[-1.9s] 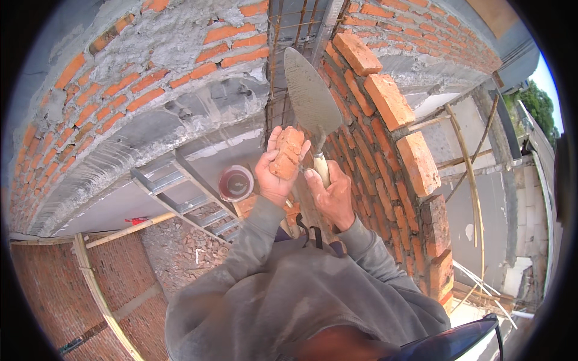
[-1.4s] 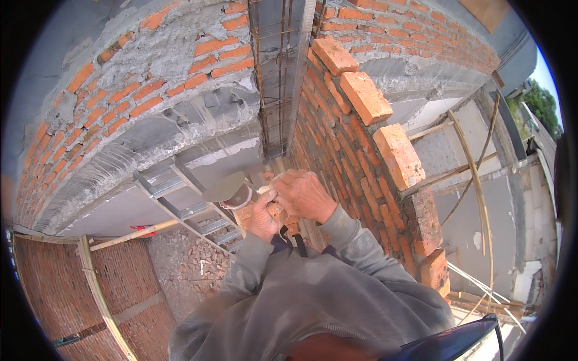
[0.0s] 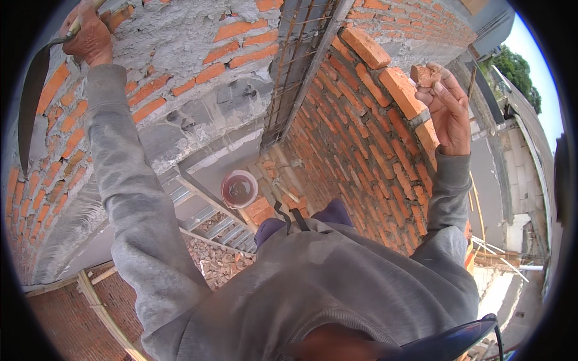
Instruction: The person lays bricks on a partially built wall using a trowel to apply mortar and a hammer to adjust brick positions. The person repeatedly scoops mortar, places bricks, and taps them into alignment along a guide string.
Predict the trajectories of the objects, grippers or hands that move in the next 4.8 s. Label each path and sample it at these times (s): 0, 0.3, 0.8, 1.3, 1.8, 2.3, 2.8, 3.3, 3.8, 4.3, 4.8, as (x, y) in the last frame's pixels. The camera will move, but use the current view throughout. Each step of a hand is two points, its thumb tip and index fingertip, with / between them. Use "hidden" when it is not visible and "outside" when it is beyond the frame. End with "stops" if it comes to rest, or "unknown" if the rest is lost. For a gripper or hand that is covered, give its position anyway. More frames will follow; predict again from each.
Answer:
steel trowel with wooden handle: (36, 77) hidden (46, 63) (58, 71) (67, 63) (72, 61) (73, 61) (70, 61) (68, 62) (76, 50) (83, 38)
small red brick fragment: (423, 76) (428, 88) (388, 32) (355, 21) (350, 26) (345, 31) (347, 27) (349, 33) (348, 28) (344, 30) (341, 33)
broken red brick chunk: hidden hidden hidden (68, 38) (69, 35) (68, 37) (69, 37) (60, 56) (55, 55) (65, 43) (71, 33)
left hand: (95, 0)/(95, 4) outside (97, 1)/(93, 7) (76, 27)/(78, 28) (82, 20)/(83, 24) (86, 18)/(85, 26) (82, 22)/(83, 26) (73, 36)/(73, 40) (71, 37)/(70, 41) (79, 28)/(81, 33) (88, 19)/(89, 32)
right hand: (438, 83)/(426, 66) (441, 82)/(429, 74) (389, 33)/(384, 30) (352, 27)/(357, 24) (350, 29)/(352, 27) (344, 32)/(347, 30) (348, 33)/(347, 32) (344, 37)/(343, 36) stops

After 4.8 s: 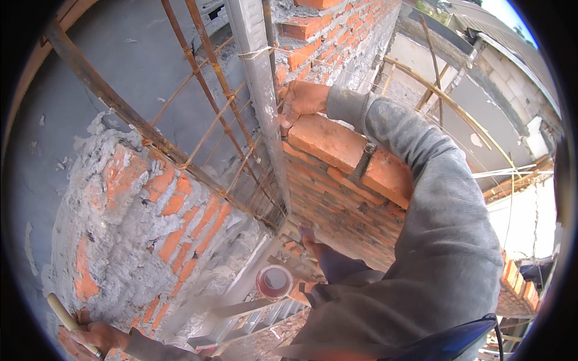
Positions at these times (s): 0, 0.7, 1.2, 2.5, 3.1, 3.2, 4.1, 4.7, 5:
steel trowel with wooden handle: (79, 336) (86, 339) (90, 342) outside hidden hidden (51, 315) (52, 316) (57, 317)
small red brick fragment: (284, 117) (286, 118) (290, 118) (294, 122) (299, 97) (298, 95) (290, 110) (286, 118) (286, 119)
broken red brick chunk: (70, 341) (73, 341) (71, 337) outside hidden hidden hidden hidden hidden
left hand: (69, 330)/(72, 315) (71, 329)/(70, 315) (65, 320)/(67, 311) outside/(150, 355) unknown
right hand: (286, 125)/(286, 117) (288, 123)/(287, 117) (283, 123)/(280, 118) (286, 114)/(287, 115) (302, 100)/(299, 103) (301, 101)/(298, 104) (297, 121)/(291, 125) (286, 127)/(284, 125) (288, 126)/(281, 126)

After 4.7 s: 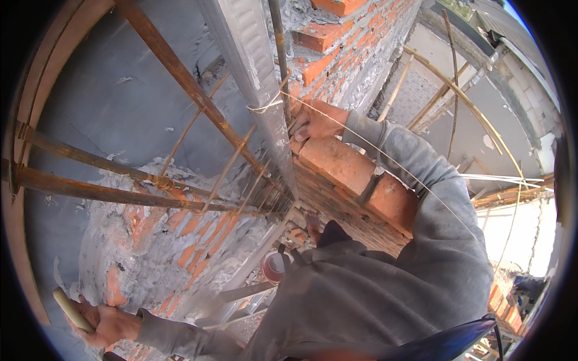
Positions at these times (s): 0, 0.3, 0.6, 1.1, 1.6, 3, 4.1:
steel trowel with wooden handle: (83, 325) (87, 324) (88, 327) (86, 324) (91, 325) (245, 349) (145, 339)
small red brick fragment: (297, 141) (298, 139) (299, 135) (299, 137) (303, 133) (97, 216) (97, 250)
broken red brick chunk: hidden hidden hidden hidden hidden (294, 339) outside
left hand: (75, 328)/(63, 304) (76, 330)/(62, 304) (78, 329)/(64, 304) (77, 329)/(62, 303) (78, 329)/(64, 303) (258, 332)/(260, 324) outside
right hand: (297, 138)/(295, 134) (300, 137)/(292, 135) (302, 132)/(296, 129) (302, 136)/(305, 124) (305, 130)/(303, 127) (89, 217)/(83, 192) (179, 345)/(167, 328)

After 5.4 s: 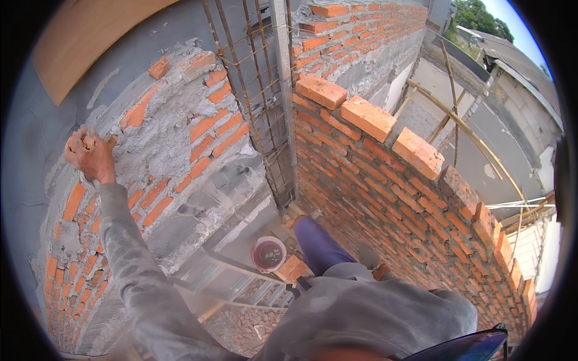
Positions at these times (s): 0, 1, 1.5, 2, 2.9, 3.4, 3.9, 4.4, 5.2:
steel trowel with wooden handle: (368, 257) (321, 143) (321, 148) (338, 160) (322, 142) (323, 140) (356, 237) (393, 308) (390, 323)
broken red brick chunk: (87, 143) (83, 149) (82, 153) (82, 153) (79, 156) (79, 156) (73, 156) hidden hidden
left hand: (91, 134)/(85, 130) (84, 143)/(79, 138) (84, 146)/(77, 141) (81, 148)/(76, 142) (81, 150)/(73, 144) (79, 150)/(73, 144) (72, 147)/(67, 144) (316, 191)/(318, 188) (301, 231)/(299, 229)
right hand: (372, 274)/(376, 273) (319, 186)/(320, 181) (312, 172)/(315, 164) (325, 185)/(328, 177) (308, 167)/(313, 160) (312, 162)/(316, 155) (350, 262)/(354, 256) (356, 306)/(356, 310) (362, 320)/(359, 321)

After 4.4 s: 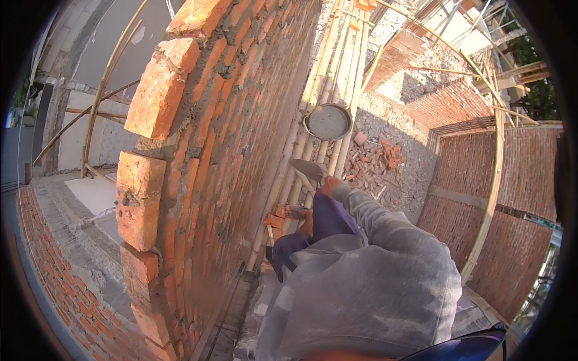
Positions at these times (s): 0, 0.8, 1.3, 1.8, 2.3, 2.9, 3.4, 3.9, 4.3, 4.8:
steel trowel with wooden handle: (312, 171) (330, 129) (328, 124) (330, 114) stops
dark mortar bucket: (328, 122) (328, 122) (328, 122) (330, 123) (331, 123) (332, 137) (333, 137) (333, 138) (331, 136) (328, 136)
left hand: (232, 315)/(229, 314) (269, 285)/(268, 287) (280, 290)/(280, 293) (290, 293)/(290, 296) (292, 294)/(293, 296) (284, 295)/(284, 297) (283, 294)/(283, 296) (280, 289)/(275, 288) (280, 287)/(273, 284) (280, 283)/(273, 280)
right hand: (321, 192)/(325, 186) (333, 151)/(335, 153) (333, 146)/(330, 152) (311, 138)/(311, 132) (330, 127)/(333, 125) (340, 142)/(342, 141) (332, 159)/(333, 157) (333, 159)/(337, 162) (330, 140)/(337, 145) (324, 142)/(329, 142)

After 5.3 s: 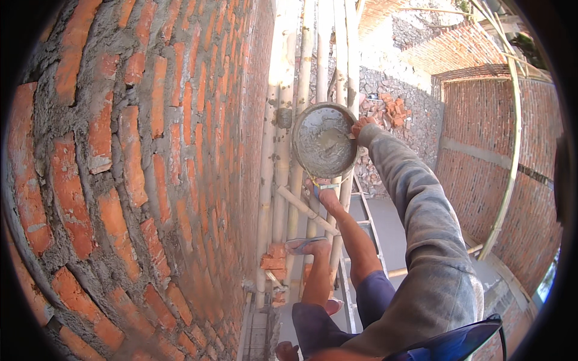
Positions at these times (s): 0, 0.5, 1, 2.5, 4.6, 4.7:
steel trowel with wooden handle: (343, 137) (342, 147) (348, 164) hidden outside outside
left hand: (295, 342)/(287, 340) (282, 313)/(272, 308) (282, 344)/(276, 342) unknown
right hand: (358, 137)/(358, 134) (347, 160)/(351, 156) (358, 189)/(363, 180) unknown

